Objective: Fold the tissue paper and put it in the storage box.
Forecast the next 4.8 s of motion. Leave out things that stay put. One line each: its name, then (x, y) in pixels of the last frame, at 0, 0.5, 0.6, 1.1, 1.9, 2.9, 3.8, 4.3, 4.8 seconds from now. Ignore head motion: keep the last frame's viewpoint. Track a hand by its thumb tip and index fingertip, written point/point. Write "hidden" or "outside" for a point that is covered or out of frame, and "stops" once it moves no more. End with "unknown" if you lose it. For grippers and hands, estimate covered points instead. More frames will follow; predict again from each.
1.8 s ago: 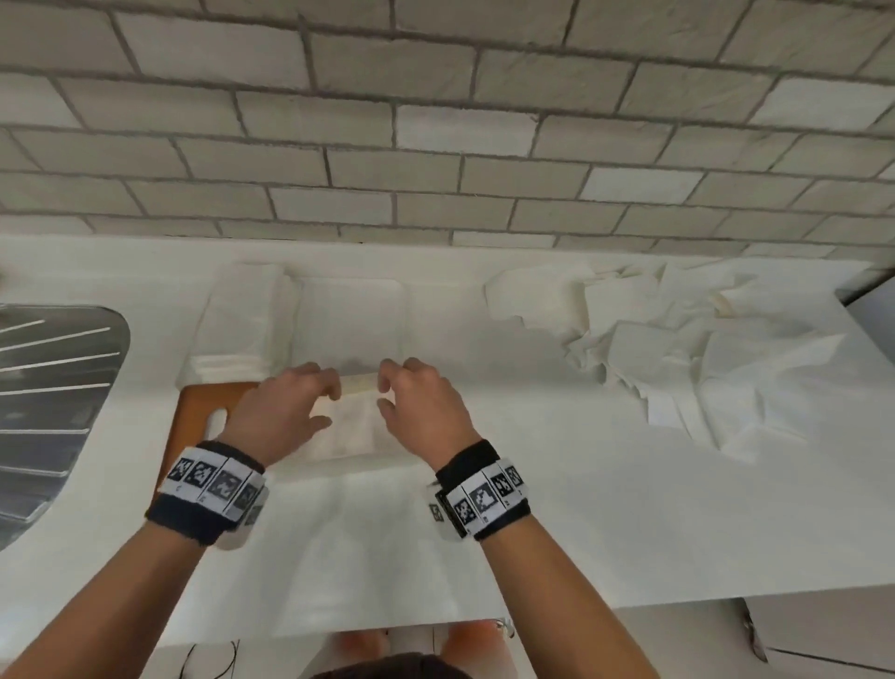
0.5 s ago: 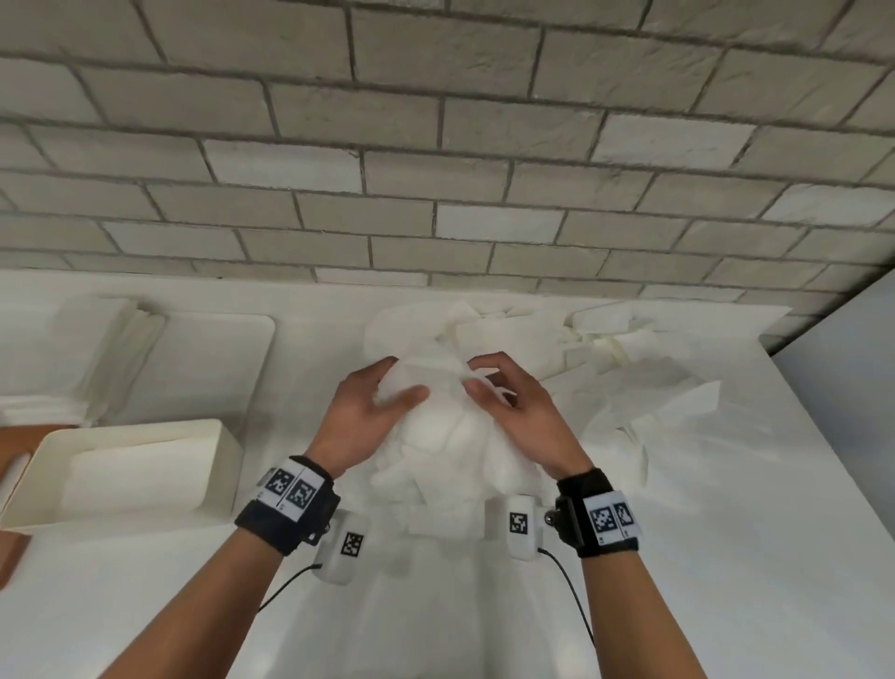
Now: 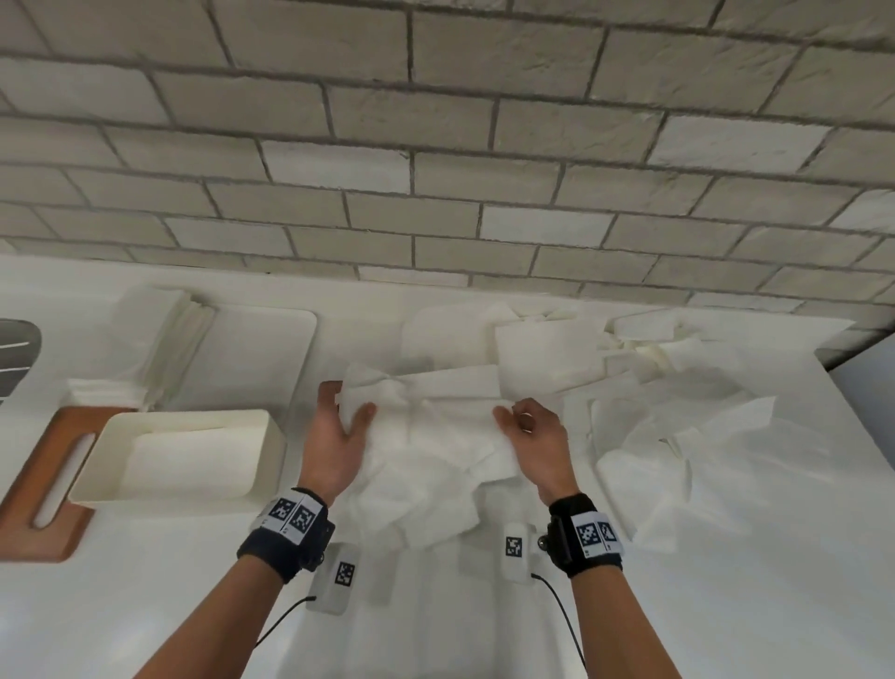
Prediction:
bunch of white tissues: (427, 451) (407, 457) (411, 458) (438, 471) hidden hidden hidden hidden hidden
white tissue sheet: hidden hidden hidden hidden (422, 412) outside (180, 459) stops
white tissue sheet: hidden hidden hidden hidden (521, 412) (153, 462) hidden hidden hidden
white tissue sheet: hidden hidden hidden hidden hidden hidden hidden (367, 480) (404, 435)
left hand: (368, 404)/(352, 387) (424, 523)/(412, 477) (414, 500)/(413, 481) (424, 451)/(413, 466) (404, 402)/(393, 395) outside (122, 480)/(104, 462) (222, 505)/(225, 489) (366, 458)/(359, 449)
right hand: (500, 408)/(507, 422) (464, 447)/(467, 444) (470, 451)/(474, 447) (490, 470)/(505, 466) (550, 407)/(532, 370) (203, 468)/(198, 453) (211, 446)/(222, 412) (373, 481)/(382, 482) (406, 436)/(412, 429)

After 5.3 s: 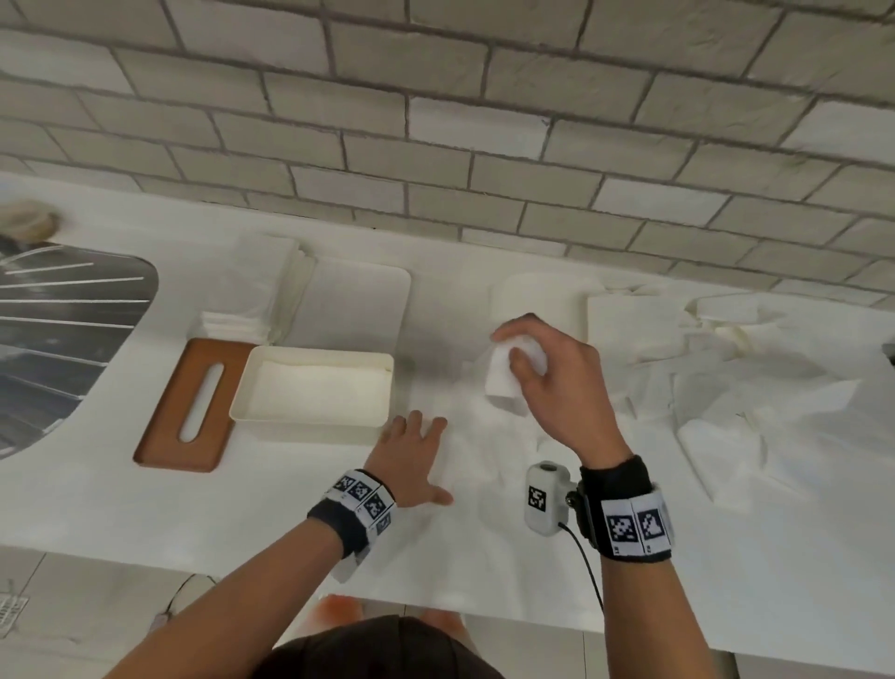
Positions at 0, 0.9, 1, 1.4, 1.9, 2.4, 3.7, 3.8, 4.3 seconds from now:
white tissue sheet: (510, 371) (285, 402) (271, 370) (295, 355) (338, 394) (310, 392) hidden hidden hidden
white tissue sheet: hidden hidden hidden hidden hidden (468, 405) (358, 368) (271, 336) (37, 331)
white tissue sheet: hidden hidden hidden hidden hidden hidden (444, 379) (363, 361) (288, 382)
left hand: (449, 499)/(437, 421) (214, 385)/(204, 391) (217, 348)/(207, 343) (228, 350)/(204, 321) (299, 387)/(289, 367) (516, 473)/(478, 436) (344, 343)/(331, 316) (260, 317)/(255, 299) (102, 317)/(102, 292)
right hand: (523, 356)/(500, 332) (333, 396)/(338, 386) (321, 334)/(319, 338) (326, 367)/(360, 353) (439, 363)/(456, 360) (490, 376)/(513, 356) (452, 340)/(427, 329) (365, 337)/(346, 329) (331, 384)/(327, 372)

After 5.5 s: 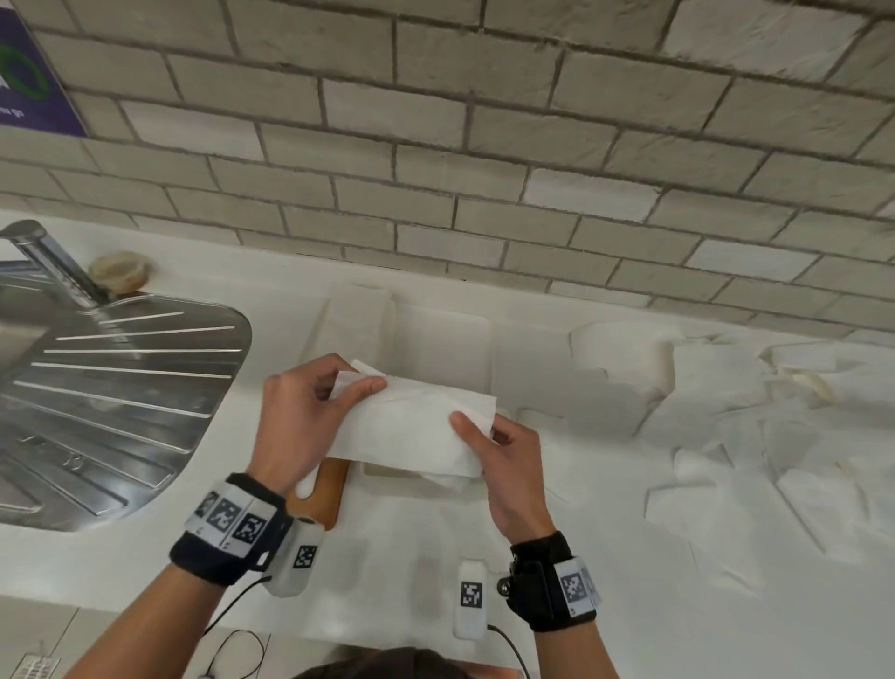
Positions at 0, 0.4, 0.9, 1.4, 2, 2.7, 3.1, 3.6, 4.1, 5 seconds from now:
white tissue sheet: (413, 424) (429, 450) (432, 446) (464, 448) hidden hidden hidden hidden hidden hidden
white tissue sheet: (551, 451) (551, 451) (551, 451) (551, 453) (453, 412) (434, 449) (488, 455) stops
white tissue sheet: hidden hidden hidden (706, 526) (706, 526) (706, 526) (706, 526) (701, 527) (686, 518) (622, 487)
left hand: (381, 382)/(363, 396) (401, 429)/(390, 436) (398, 430)/(387, 419) (434, 456)/(437, 449) (419, 405)/(407, 368) (379, 450)/(395, 449) (481, 459)/(482, 452) (669, 550)/(677, 519) (634, 491)/(635, 495) (635, 501)/(598, 462)
right hand: (457, 419)/(455, 418) (474, 424)/(481, 438) (476, 440)/(489, 447) (531, 481)/(540, 463) (500, 407)/(520, 381) (477, 448)/(460, 431) (588, 458)/(592, 447) (711, 527)/(729, 518) (744, 549)/(743, 537) (648, 491)/(659, 491)

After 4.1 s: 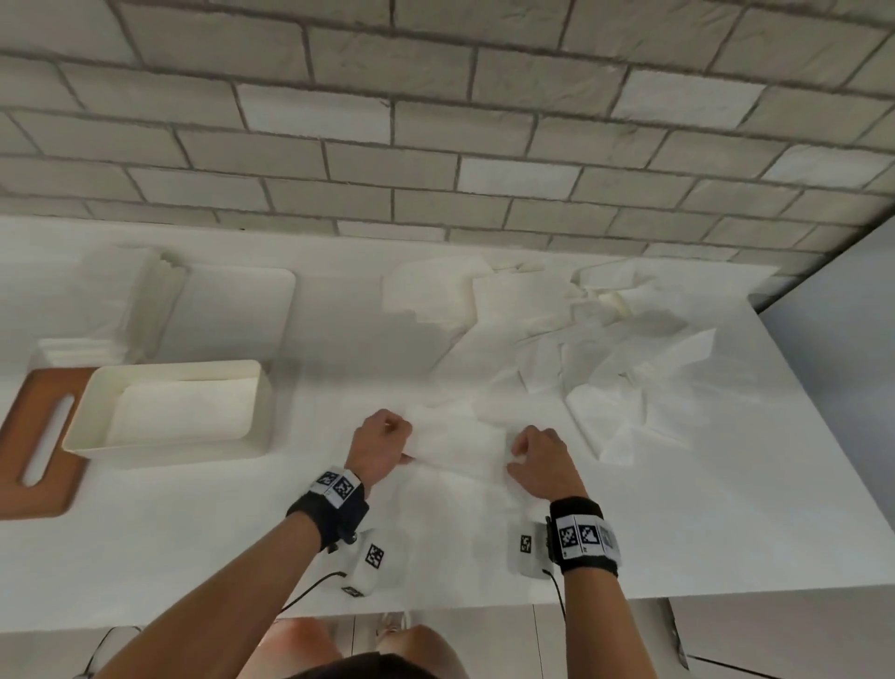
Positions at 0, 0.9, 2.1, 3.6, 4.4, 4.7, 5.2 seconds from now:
white tissue sheet: (459, 445) (370, 424) outside (163, 409) (180, 408) stops
white tissue sheet: hidden hidden hidden hidden (419, 397) (405, 415) (369, 435)
left hand: (404, 427)/(406, 430) (361, 435)/(342, 402) outside (128, 406)/(155, 394) (412, 409)/(390, 404) (370, 425)/(364, 420) (348, 433)/(348, 423)
right hand: (517, 466)/(518, 455) (412, 424)/(416, 423) (209, 412)/(203, 411) (212, 397)/(204, 372) (407, 437)/(402, 430) (515, 381)/(478, 370) (428, 352)/(431, 347)

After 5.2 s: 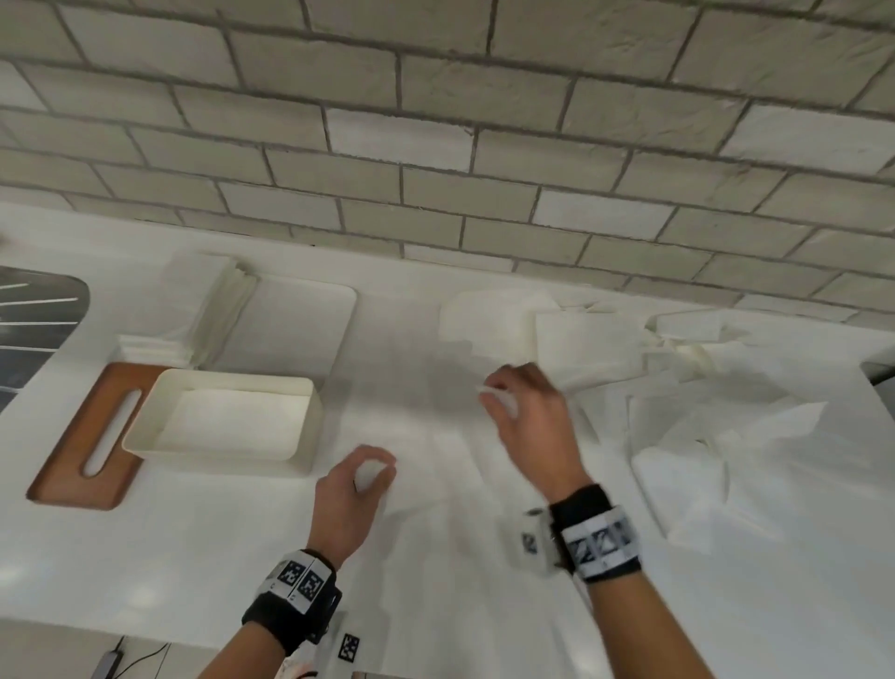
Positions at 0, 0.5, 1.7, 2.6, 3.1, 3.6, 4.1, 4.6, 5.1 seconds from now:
white tissue sheet: (413, 476) (398, 508) (232, 409) (230, 424) (230, 424) (230, 424) (230, 424) (230, 424) hidden
white tissue sheet: hidden hidden hidden (602, 408) (493, 431) (415, 401) (400, 402) (320, 406) (149, 386)
white tissue sheet: hidden hidden (585, 338) (585, 338) (585, 338) (566, 340) (477, 356) (326, 391) (156, 380)
left hand: (391, 469)/(393, 460) (389, 470)/(395, 491) (177, 383)/(161, 377) (385, 463)/(384, 461) (479, 414)/(461, 385) (397, 410)/(396, 398) (391, 378)/(392, 362) (278, 365)/(330, 366) (132, 351)/(107, 331)
right hand: (487, 396)/(490, 391) (388, 510)/(383, 486) (290, 394)/(304, 394) (607, 413)/(588, 389) (500, 379)/(503, 369) (555, 333)/(556, 325) (506, 315)/(507, 316) (366, 351)/(369, 343) (235, 408)/(279, 369)

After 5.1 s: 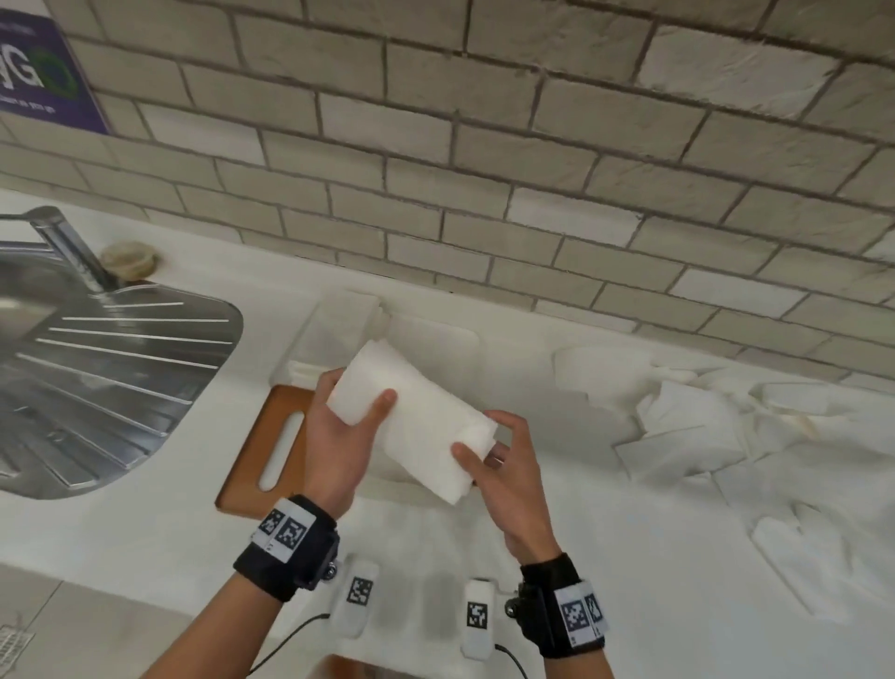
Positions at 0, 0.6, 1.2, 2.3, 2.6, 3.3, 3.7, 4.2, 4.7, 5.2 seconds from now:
white tissue sheet: (413, 423) (398, 450) (449, 453) (449, 453) (449, 453) (449, 453) (449, 453) (449, 453) (449, 453) hidden
white tissue sheet: (413, 417) (399, 450) (449, 453) (449, 453) (449, 453) (449, 453) (449, 453) (449, 453) (449, 453) hidden
white tissue sheet: hidden hidden hidden (607, 521) (611, 529) (629, 517) (580, 489) (587, 464) (631, 476) (484, 426)
white tissue sheet: hidden hidden hidden (656, 468) (656, 468) (656, 468) (613, 481) (679, 471) (634, 470) (486, 426)
left hand: (390, 390)/(363, 370) (372, 444)/(372, 412) (445, 446)/(447, 442) (591, 569)/(588, 525) (605, 562)/(598, 519) (624, 525)/(606, 489) (560, 465)/(560, 462) (576, 411)/(582, 399) (612, 406)/(635, 410) (475, 359)/(471, 376)
right hand: (458, 446)/(491, 413) (441, 452)/(444, 425) (579, 442)/(578, 428) (670, 556)/(632, 530) (639, 550)/(615, 494) (657, 503)/(653, 508) (625, 478)/(631, 458) (676, 458)/(704, 459) (644, 425)/(642, 429) (507, 437)/(525, 452)

